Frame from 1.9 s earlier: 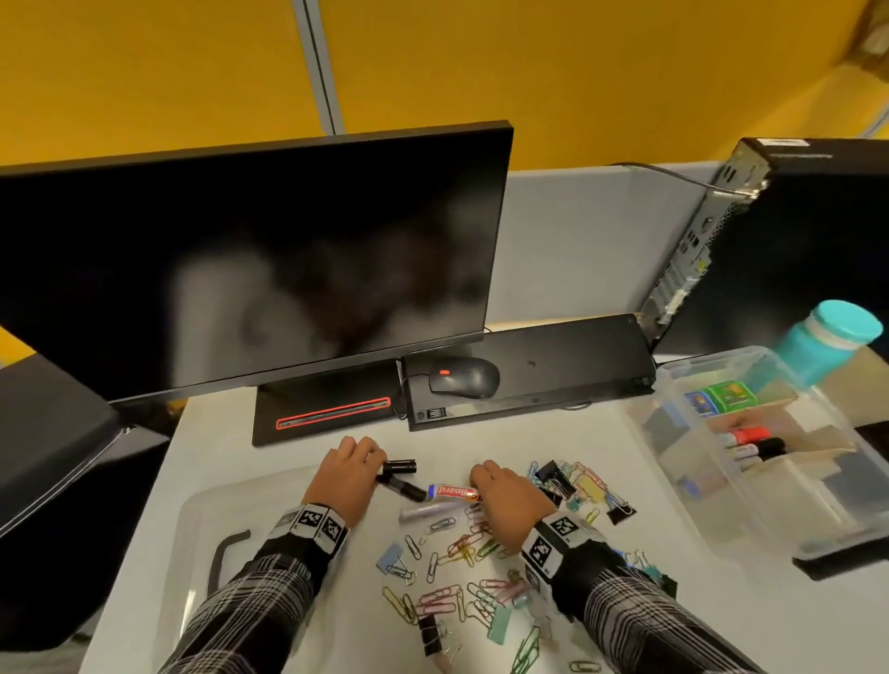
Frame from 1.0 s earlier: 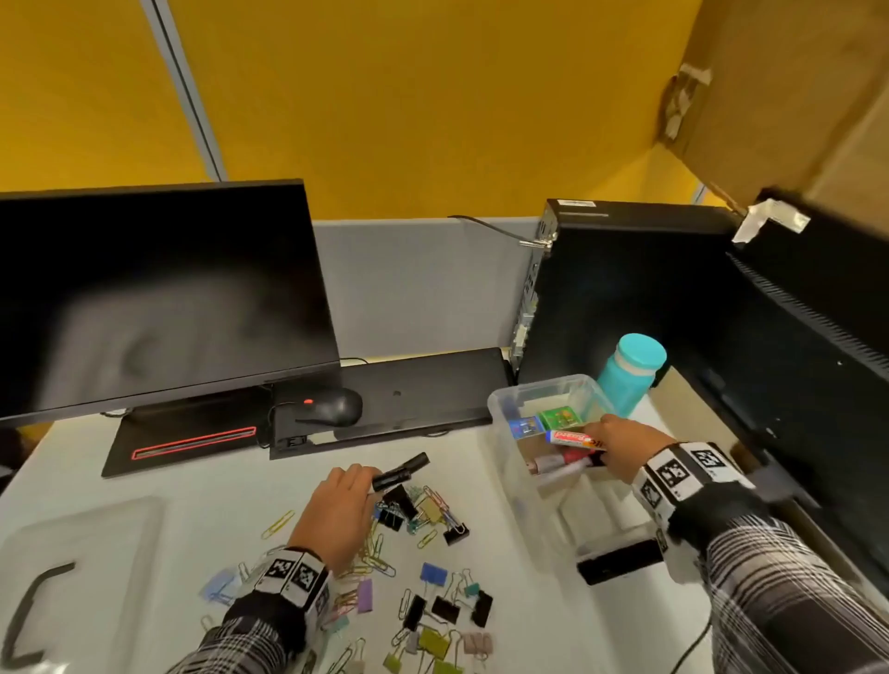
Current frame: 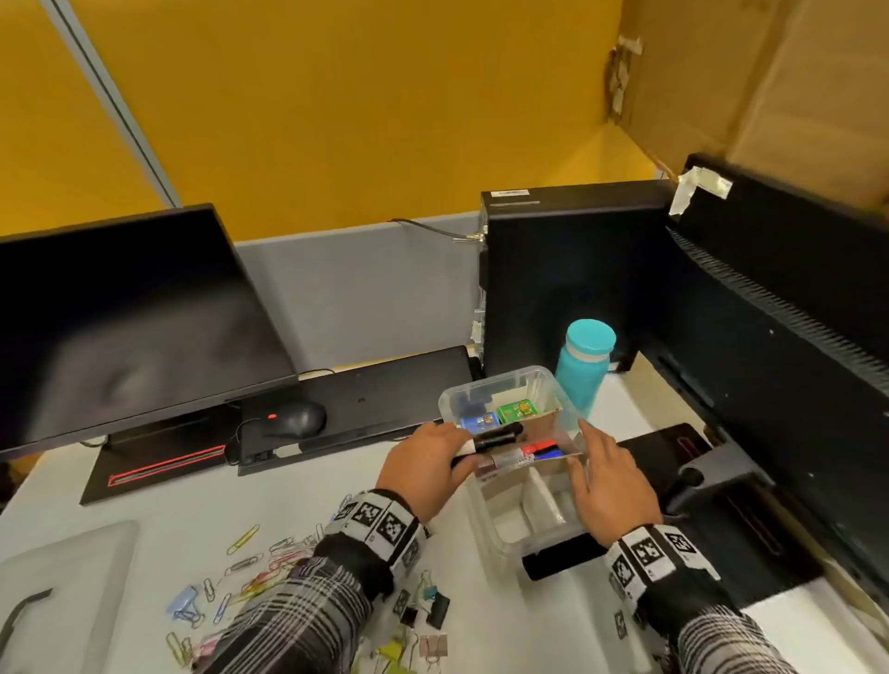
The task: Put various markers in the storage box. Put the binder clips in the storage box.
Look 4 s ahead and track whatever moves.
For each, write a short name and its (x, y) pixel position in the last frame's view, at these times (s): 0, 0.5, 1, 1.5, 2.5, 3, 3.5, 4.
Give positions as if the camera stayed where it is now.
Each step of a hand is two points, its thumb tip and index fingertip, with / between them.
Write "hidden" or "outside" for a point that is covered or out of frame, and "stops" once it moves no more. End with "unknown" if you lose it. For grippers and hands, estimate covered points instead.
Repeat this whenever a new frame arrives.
pair of black markers: (489, 438) (499, 443) (544, 446) (518, 448) stops
black binder clip: (416, 537) (416, 537) (416, 537) (416, 537) (425, 552) (411, 529) (403, 522) hidden
pale yellow binder clip: (390, 514) (390, 514) (390, 514) (390, 514) (390, 514) (390, 514) (389, 514) (396, 534)
black binder clip: hidden hidden hidden hidden (329, 571) (315, 533) hidden hidden
left hand: (481, 451)/(474, 442) (464, 455)/(478, 426) (518, 455)/(533, 433) (377, 521)/(396, 500) (334, 547)/(333, 542) (313, 533)/(305, 535) (305, 520)/(308, 539) (346, 504)/(367, 486)
right hand: (569, 454)/(583, 418) (572, 452)/(582, 420) (572, 457)/(583, 423) (574, 459)/(583, 425) (414, 557)/(430, 507) (406, 536)/(397, 504) (392, 515)/(393, 506) (381, 539)/(392, 512)

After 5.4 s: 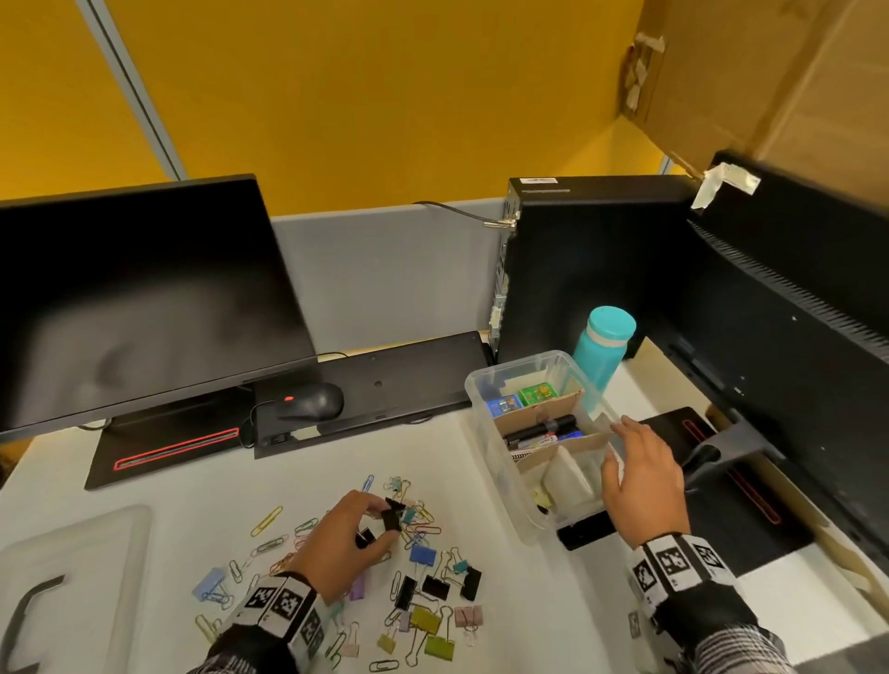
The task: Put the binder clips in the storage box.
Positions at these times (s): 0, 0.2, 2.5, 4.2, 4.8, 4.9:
large black binder clip: (393, 516) (451, 467) (504, 459) (491, 435) stops
black binder clip: (365, 538) (425, 486) hidden (480, 441) stops
left hand: (398, 532)/(395, 510) (458, 482)/(454, 456) (512, 469)/(509, 442) (497, 449)/(489, 423) stops
right hand: (610, 456)/(612, 426) (610, 464)/(616, 429) (541, 505)/(532, 485) unknown

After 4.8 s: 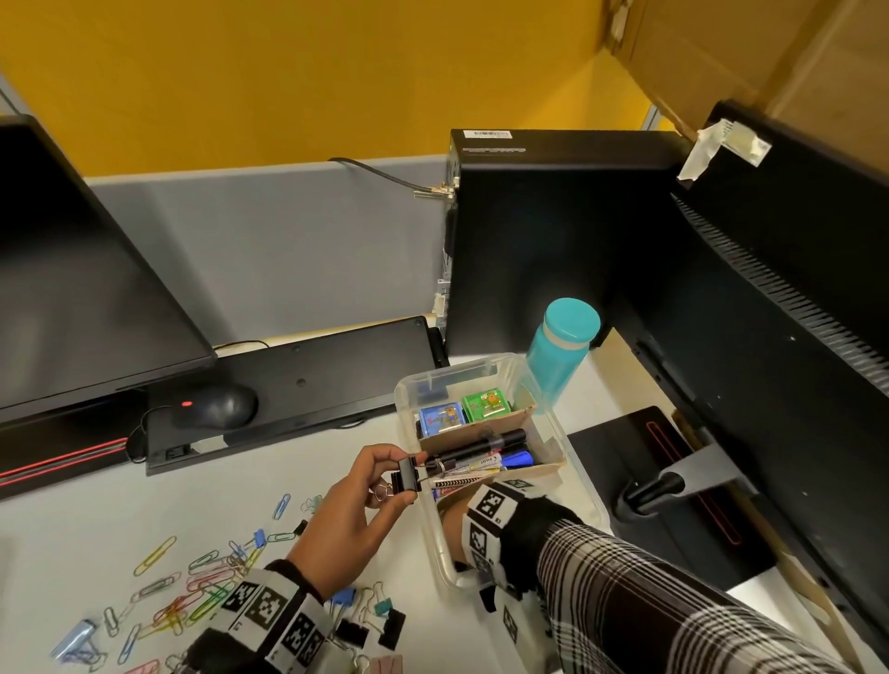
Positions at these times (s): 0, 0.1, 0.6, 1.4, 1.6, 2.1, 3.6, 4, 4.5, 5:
black binder clip: (396, 481) (397, 483) (401, 495) (400, 497) (398, 497) (377, 484) hidden hidden hidden hidden
black binder clip: (303, 535) (303, 535) (303, 535) (303, 535) (303, 535) (303, 535) (303, 535) (279, 544) (247, 555) (245, 539)
left hand: (415, 494)/(409, 457) (416, 497)/(410, 459) (423, 510)/(417, 469) (423, 509)/(415, 475) (423, 509)/(413, 477) (401, 491)/(393, 463) (306, 531)/(323, 512) (278, 599)/(309, 560) (262, 556)/(267, 535) (301, 502)/(305, 484)

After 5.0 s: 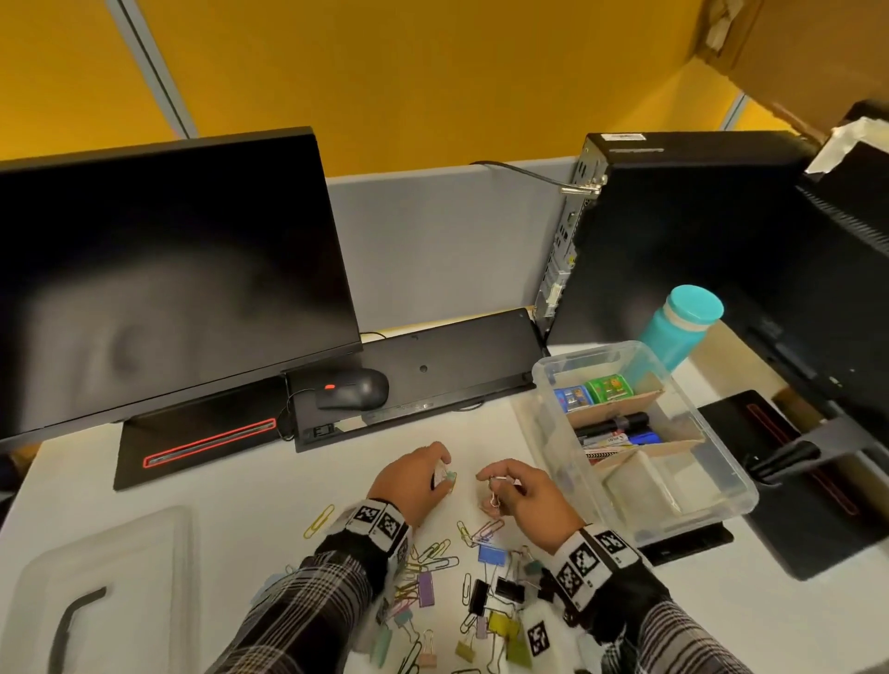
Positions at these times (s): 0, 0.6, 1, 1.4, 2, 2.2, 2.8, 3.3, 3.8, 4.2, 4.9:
black binder clip: (417, 503) (415, 487) (469, 518) (645, 498) hidden hidden hidden hidden hidden hidden hidden
blue binder clip: (492, 554) (492, 554) (492, 554) (492, 554) (492, 554) (489, 556) (466, 556) (439, 525) hidden hidden hidden
black binder clip: (547, 586) (547, 586) (547, 586) (547, 586) (547, 586) (551, 581) (561, 564) hidden hidden hidden hidden
black binder clip: (510, 591) (510, 591) (510, 591) (510, 591) (510, 591) (510, 591) (510, 591) (510, 591) (510, 590) (504, 562) hidden
left hand: (449, 473)/(447, 458) (438, 476)/(436, 468) (487, 512)/(486, 504) (638, 485)/(634, 466) (521, 498)/(536, 492) (507, 570)/(512, 543) (486, 557)/(489, 538) (454, 522)/(467, 521) (537, 600)/(499, 555) (524, 573)/(510, 546) (635, 498)/(657, 467)
right hand: (495, 480)/(477, 480) (624, 457)/(613, 444) (672, 457)/(654, 435) (698, 467)/(693, 424) (671, 474)/(659, 436) (564, 591)/(551, 575) (547, 562)/(544, 565) (532, 562)/(537, 549) (625, 477)/(633, 454) (704, 454)/(691, 423) (701, 469)/(708, 424)

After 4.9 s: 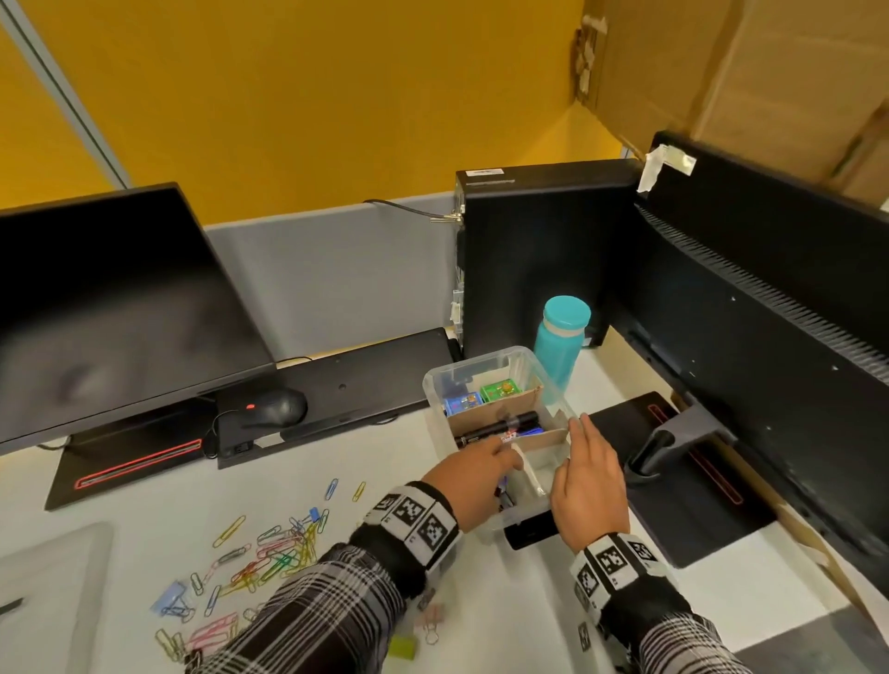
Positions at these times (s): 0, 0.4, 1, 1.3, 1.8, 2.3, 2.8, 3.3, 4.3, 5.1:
lime green binder clip: (384, 621) (384, 621) (381, 617) (374, 607) (317, 564) hidden hidden hidden (495, 503) (495, 503)
lime green binder clip: (403, 646) (403, 646) (403, 646) (403, 646) (399, 632) (428, 494) hidden hidden hidden hidden
small lilac binder clip: (364, 623) (364, 623) (364, 623) (364, 623) (364, 623) (360, 612) (356, 590) (490, 471) hidden hidden
small olive-yellow binder clip: (346, 646) (346, 646) (346, 646) (346, 646) (346, 646) (346, 646) (346, 646) (346, 646) (346, 646) (372, 624)
black binder clip: hidden hidden hidden hidden hidden hidden hidden hidden (336, 599) (283, 553)
left hand: (496, 489)/(520, 460) (397, 493)/(418, 481) (391, 633)/(395, 592) (382, 609)/(384, 589) (328, 559)/(343, 567) (370, 610)/(372, 588) (369, 589)/(370, 572) (492, 478)/(491, 456) (342, 604)/(352, 574) (299, 565)/(309, 538)
right hand: (566, 461)/(575, 420) (555, 466)/(562, 420) (431, 637)/(420, 603) (432, 600)/(432, 586) (402, 618)/(413, 609) (412, 511)/(422, 488) (516, 440)/(509, 442) (556, 461)/(575, 424) (357, 660)/(353, 644) (380, 623)/(381, 609)

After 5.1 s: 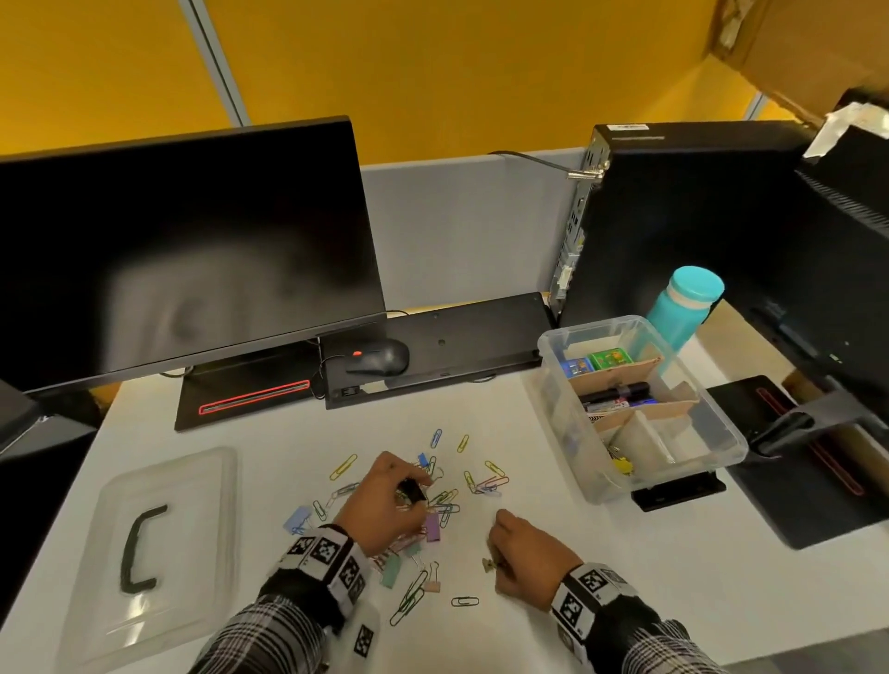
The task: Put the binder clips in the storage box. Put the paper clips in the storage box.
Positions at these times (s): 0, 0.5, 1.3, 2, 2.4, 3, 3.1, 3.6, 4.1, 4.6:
small olive-yellow binder clip: (489, 564) (516, 504) hidden hidden hidden hidden hidden hidden hidden hidden
purple binder clip: (432, 527) (433, 526) (547, 480) (635, 464) stops
mint green binder clip: (390, 570) (390, 570) (390, 570) (390, 570) (390, 570) (390, 571) (386, 561) (298, 514) hidden hidden
left hand: (426, 503)/(434, 479) (441, 532)/(440, 504) (559, 487)/(555, 463) (557, 448)/(572, 433) (357, 540)/(371, 515) (387, 583)/(398, 548) (387, 569)/(397, 535) (309, 517)/(319, 510) (339, 584)/(341, 554) (336, 573)/(326, 571)
right hand: (497, 564)/(495, 552) (517, 501)/(507, 495) (690, 438)/(709, 405) (687, 444)/(698, 407) (513, 478)/(498, 463) (428, 456)/(414, 438) (427, 452)/(419, 431) (424, 544)/(427, 538) (430, 578)/(426, 569) (417, 594)/(418, 574)

